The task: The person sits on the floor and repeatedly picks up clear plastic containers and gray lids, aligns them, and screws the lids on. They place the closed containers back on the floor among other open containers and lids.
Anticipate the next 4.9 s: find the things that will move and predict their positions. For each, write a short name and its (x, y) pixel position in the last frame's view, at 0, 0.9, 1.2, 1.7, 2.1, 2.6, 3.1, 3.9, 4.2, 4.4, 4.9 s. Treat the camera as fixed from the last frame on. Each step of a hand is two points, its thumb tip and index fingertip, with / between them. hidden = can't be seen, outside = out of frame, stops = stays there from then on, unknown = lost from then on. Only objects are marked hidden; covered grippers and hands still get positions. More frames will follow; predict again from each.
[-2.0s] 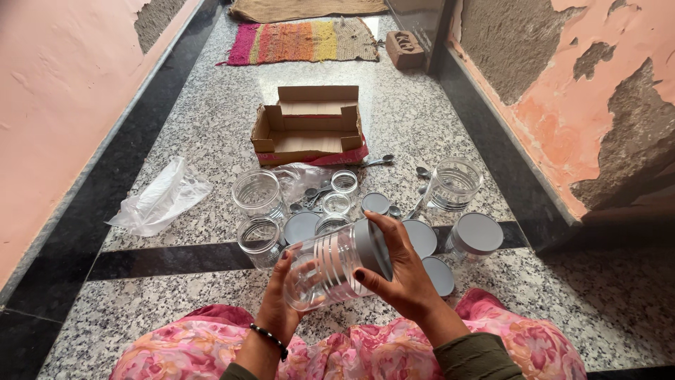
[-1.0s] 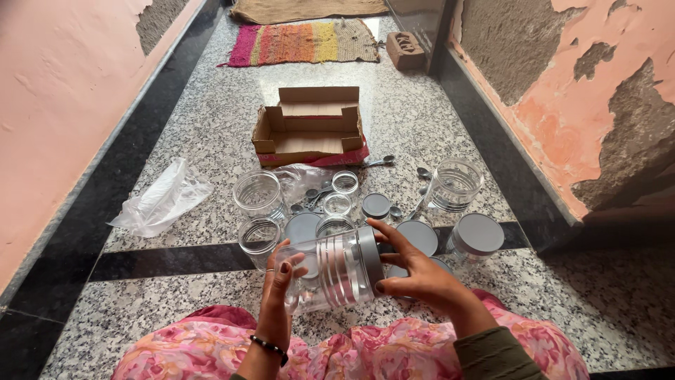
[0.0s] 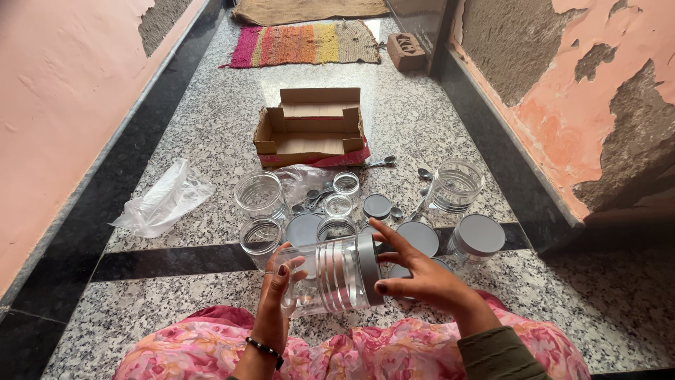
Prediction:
large clear plastic jar: (324, 277) (330, 271) (328, 271) (326, 272) (331, 274) (382, 237) (419, 183) (398, 172) (398, 171) (404, 179) (404, 179)
large gray lid: (370, 269) (375, 263) (374, 264) (373, 263) (378, 267) (417, 233) (450, 181) (399, 151) (400, 150) (408, 154) (408, 154)
left hand: (282, 266)/(286, 246) (288, 262)/(288, 240) (287, 264)/(286, 241) (285, 264)/(287, 243) (290, 265)/(290, 243) (320, 266)/(302, 243) (328, 305)/(316, 265) stops
right hand: (383, 283)/(377, 225) (378, 253)/(377, 232) (376, 262)/(375, 225) (381, 259)/(378, 230) (379, 260)/(379, 230) (416, 231)/(425, 203) (432, 195)/(467, 156) (392, 168)/(402, 138) (390, 164)/(401, 140) (378, 166)/(381, 149) (352, 210)/(348, 208)

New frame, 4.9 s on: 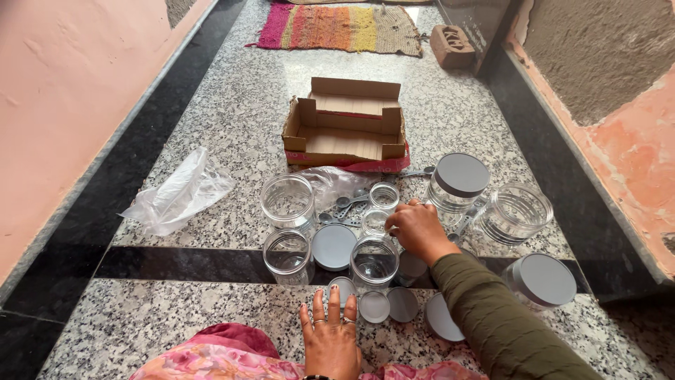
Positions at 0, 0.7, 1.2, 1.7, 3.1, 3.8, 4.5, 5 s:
small clear plastic jar: (376, 224) (422, 267) (384, 302) (370, 305) (368, 314) (371, 315) stops
left hand: (351, 343)/(350, 294) (350, 341)/(350, 297) (352, 300)/(349, 286) (354, 300)/(349, 288) (351, 307)/(342, 293) (359, 307)/(353, 291) stops
right hand: (391, 234)/(387, 230) (453, 285)/(451, 278) (419, 315)/(418, 305) (468, 285)/(466, 264) (416, 322)/(410, 277) (419, 345)/(400, 288) (424, 352)/(403, 292) (422, 351)/(403, 290)

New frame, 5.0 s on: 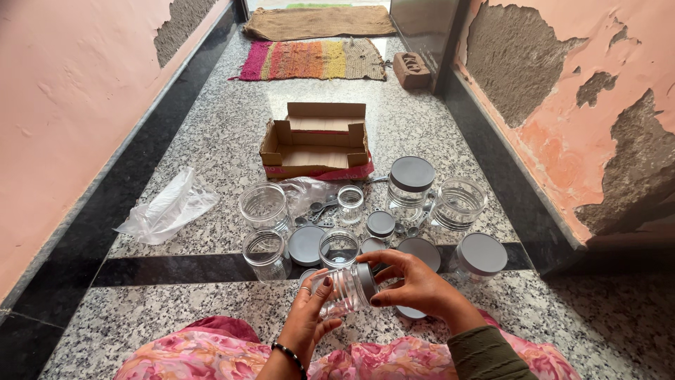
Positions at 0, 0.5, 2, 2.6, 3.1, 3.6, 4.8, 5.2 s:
right hand: (372, 306)/(357, 260) (367, 275)/(365, 267) (365, 281)/(363, 269) (368, 290)/(362, 255) (367, 289)/(364, 264) (365, 281)/(365, 268) (364, 285)/(365, 270) (367, 275)/(370, 274)

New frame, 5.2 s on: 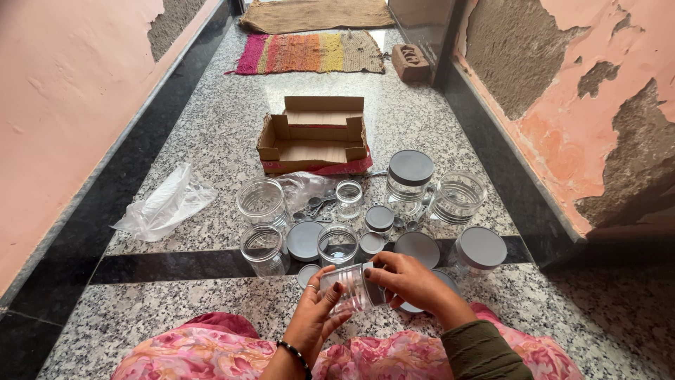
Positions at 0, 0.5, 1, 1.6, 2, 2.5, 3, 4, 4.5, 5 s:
small clear plastic jar: (344, 289) (368, 287) (370, 295) (368, 296) (370, 296) (375, 304) stops
small gray lid: (373, 284) (392, 275) (375, 281) (374, 285) (374, 283) (376, 288) stops
medium gray lid: (445, 282) (445, 282) (445, 282) (445, 282) (445, 282) (445, 282) (418, 273) (369, 258) (375, 243) (401, 243)
left hand: (336, 282)/(333, 269) (338, 311)/(325, 283) (336, 325)/(328, 285) (328, 331)/(332, 287) (327, 332)/(332, 287) (325, 331)/(333, 286) (328, 331)/(333, 286) (343, 296)/(327, 258) (332, 253)/(324, 251) (331, 263)/(318, 248)
right hand: (365, 272)/(368, 271) (384, 283)/(388, 257) (381, 294)/(372, 264) (377, 302)/(370, 267) (370, 307)/(371, 265) (406, 271)/(408, 252) (426, 300)/(425, 261) (367, 275)/(379, 236) (394, 232)/(378, 232) (426, 228)/(392, 229)

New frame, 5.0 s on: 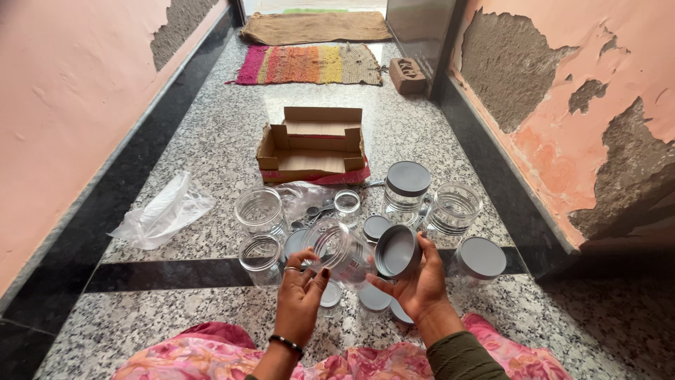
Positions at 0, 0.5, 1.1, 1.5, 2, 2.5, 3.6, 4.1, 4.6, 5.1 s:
medium clear plastic jar: (337, 251) (340, 246) (341, 269) (336, 269) (338, 270) (341, 270) (331, 274) (325, 276) (326, 282) (328, 285)
medium gray lid: (398, 251) (378, 269) (389, 251) (383, 256) (382, 258) (384, 261) (372, 270) (364, 269) (365, 276) (368, 283)
left hand: (328, 270)/(315, 256) (356, 286)/(309, 236) (303, 272)/(299, 253) (292, 269)/(298, 251) (298, 268)/(302, 251) (315, 259)/(307, 247) (304, 263)/(296, 249) (295, 265)/(296, 256) (294, 270)/(295, 258) (299, 273)/(298, 260)
right hand: (423, 236)/(389, 237) (395, 245)/(362, 254) (396, 240)/(388, 218) (385, 251)/(379, 220) (385, 256)/(377, 222) (389, 257)/(382, 226) (378, 271)/(371, 238) (371, 283)/(365, 235) (375, 278)/(367, 241) (370, 259)/(369, 277)

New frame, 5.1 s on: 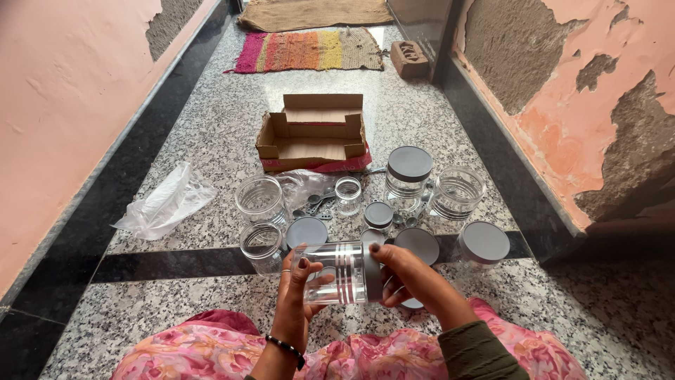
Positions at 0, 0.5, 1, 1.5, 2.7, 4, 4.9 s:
medium clear plastic jar: (332, 273) (331, 272) (327, 271) (329, 270) (351, 237) (347, 263) (347, 263)
medium gray lid: (372, 271) (370, 268) (365, 266) (372, 267) (393, 235) (350, 244) (350, 244)
left hand: (302, 261)/(302, 249) (300, 259)/(299, 245) (296, 260)/(295, 246) (303, 261)/(294, 239) (331, 271)/(314, 254) (329, 320)/(324, 281) (328, 315)/(320, 279)
right hand: (374, 247)/(373, 266) (370, 260)/(364, 242) (368, 279)/(362, 232) (379, 246)/(366, 248) (382, 235)/(398, 211) (376, 235)/(385, 216) (405, 311)/(408, 271)

